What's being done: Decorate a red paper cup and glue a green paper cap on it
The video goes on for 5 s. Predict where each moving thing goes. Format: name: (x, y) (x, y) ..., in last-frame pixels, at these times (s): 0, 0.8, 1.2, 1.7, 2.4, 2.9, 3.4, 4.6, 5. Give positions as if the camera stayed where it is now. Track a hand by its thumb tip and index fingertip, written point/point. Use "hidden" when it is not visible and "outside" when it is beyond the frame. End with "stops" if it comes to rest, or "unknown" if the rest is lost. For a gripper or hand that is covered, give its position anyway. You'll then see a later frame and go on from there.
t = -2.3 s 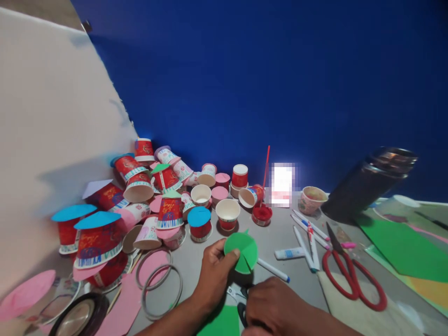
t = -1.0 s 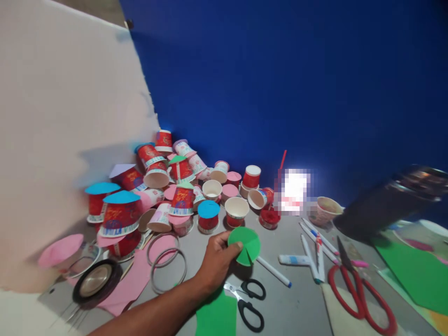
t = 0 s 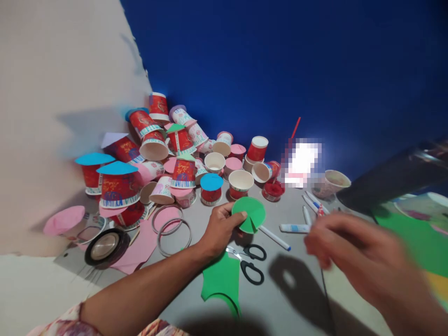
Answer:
green paper circle cap: (249, 214) (261, 231) (260, 232) (258, 245) (260, 240) (260, 245) (258, 244) (257, 244) (259, 237)
left hand: (251, 213)/(250, 218) (265, 231)/(261, 234) (271, 233)/(259, 230) (269, 235)/(260, 231) (265, 228)/(253, 228) (267, 233)/(256, 235) (267, 237)/(261, 229) (267, 232)/(256, 228) (269, 227)/(259, 227)
right hand: (303, 227)/(303, 240) (269, 237)/(280, 252) (272, 238)/(279, 248) (271, 253)/(281, 258) (272, 236)/(280, 249) (271, 239)/(275, 248) (270, 240)/(273, 248) (271, 237)/(273, 246) (273, 232)/(276, 241)

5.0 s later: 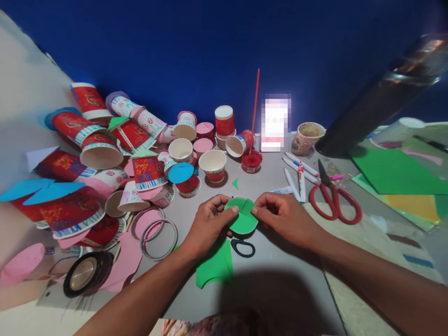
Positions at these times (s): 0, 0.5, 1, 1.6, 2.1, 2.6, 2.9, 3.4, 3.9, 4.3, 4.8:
green paper circle cap: (242, 216) (231, 200) (222, 194) (246, 248) (246, 248) (248, 248) (250, 251) (254, 256) (250, 254) (244, 239) (248, 237)
small black-handled scissors: (235, 243) (235, 243) (220, 223) (206, 209) stops
green paper offcut: (216, 265) (216, 265) (216, 265) (216, 265) (198, 247) (189, 238) stops
left hand: (244, 206)/(237, 208) (232, 199)/(223, 195) (221, 195)/(213, 190) (220, 225)/(225, 211) unknown
right hand: (251, 208)/(256, 216) (255, 208)/(260, 216) (227, 219)/(236, 216) (276, 204)/(281, 211) (274, 204)/(277, 210) (275, 206)/(277, 211) (273, 227)/(272, 229) (265, 266)/(261, 255) (263, 263)/(262, 255) (265, 232)/(270, 237) (266, 223)/(265, 229)

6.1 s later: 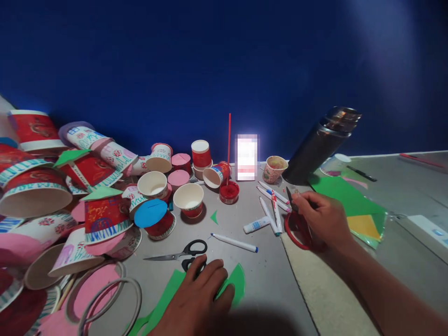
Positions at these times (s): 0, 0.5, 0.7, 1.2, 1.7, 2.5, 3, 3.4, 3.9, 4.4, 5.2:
green paper circle cap: (234, 284) (236, 282) (236, 285) (239, 283) (233, 297) (233, 297) (235, 288) (235, 284) (234, 286) (230, 293) (235, 283)
white and blue glue stick: (257, 224) (257, 224) (258, 227) (265, 235) (258, 269) (240, 279) (263, 258) (248, 278) (239, 267) (240, 279) (246, 258)
left hand: (226, 287)/(228, 290) (218, 297)/(232, 293) (221, 298)/(233, 298) (221, 297)/(233, 298) (231, 293)/(233, 269) (221, 282)/(219, 269) (230, 295)/(236, 261) (233, 296)/(228, 281) (233, 294)/(228, 288) (231, 290)/(227, 288) (230, 290)/(227, 289)

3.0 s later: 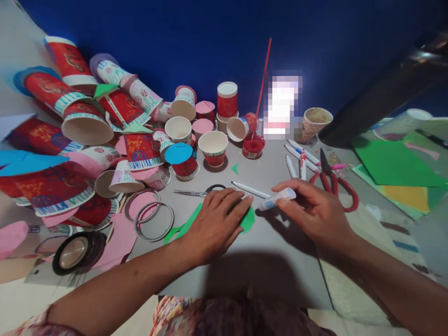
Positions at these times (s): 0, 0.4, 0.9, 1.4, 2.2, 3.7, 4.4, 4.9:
white and blue glue stick: (278, 199) (260, 212) (252, 205) (252, 213) (260, 197) (273, 186) (280, 189) (280, 189)
left hand: (241, 225)/(250, 200) (243, 226)/(240, 216) (243, 225)/(239, 221) (242, 223)/(238, 221) (241, 222)/(238, 222) (230, 213)/(233, 212) (238, 214)/(237, 206) (243, 218)/(241, 205)
right hand: (278, 198)/(275, 194) (259, 218)/(256, 212) (251, 208)/(250, 206) (249, 214)/(248, 211) (257, 203)/(254, 198) (283, 192)/(269, 183) (255, 214)/(271, 227) (255, 222)/(266, 232)

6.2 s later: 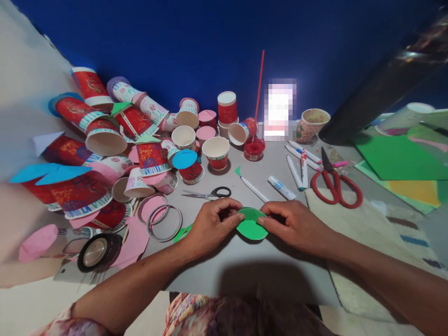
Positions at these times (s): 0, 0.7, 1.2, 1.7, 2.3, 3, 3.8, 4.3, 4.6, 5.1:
green paper circle cap: (251, 224) (252, 228) (253, 235) (248, 223) (249, 226) (247, 228) (246, 225) (248, 220) (246, 220) (232, 201)
left hand: (245, 215)/(244, 214) (245, 216)/(242, 222) (246, 220)/(244, 225) (242, 215)/(237, 224) (245, 216)/(243, 218) (245, 218)/(246, 229) (243, 213)/(244, 222) (239, 200)/(248, 212) (243, 213)/(233, 231) (238, 201)/(240, 204)
right hand: (258, 219)/(264, 228) (257, 222)/(267, 233) (254, 219)/(256, 226) (259, 211)/(271, 228) (258, 217)/(268, 228) (253, 223)/(270, 233) (253, 220)/(271, 235) (257, 215)/(277, 230) (252, 219)/(271, 234) (280, 189)/(285, 187)

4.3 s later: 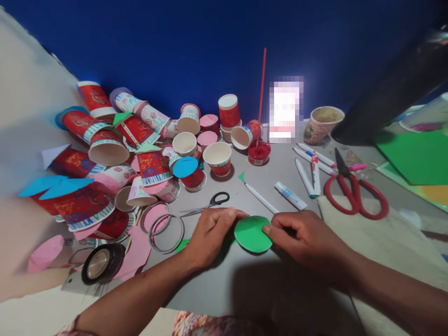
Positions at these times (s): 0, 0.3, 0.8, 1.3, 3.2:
green paper circle cap: (253, 234) (251, 234) (235, 212) (241, 212) hidden
white and blue glue stick: (290, 196) (290, 196) (286, 192) (277, 208) hidden
left hand: (243, 213)/(253, 224) (248, 225)/(237, 245) (242, 212)/(245, 215) (229, 197)/(249, 207) unknown
right hand: (264, 228)/(287, 245) (258, 233)/(279, 250) (289, 198)/(295, 195) (278, 212)/(278, 206) unknown

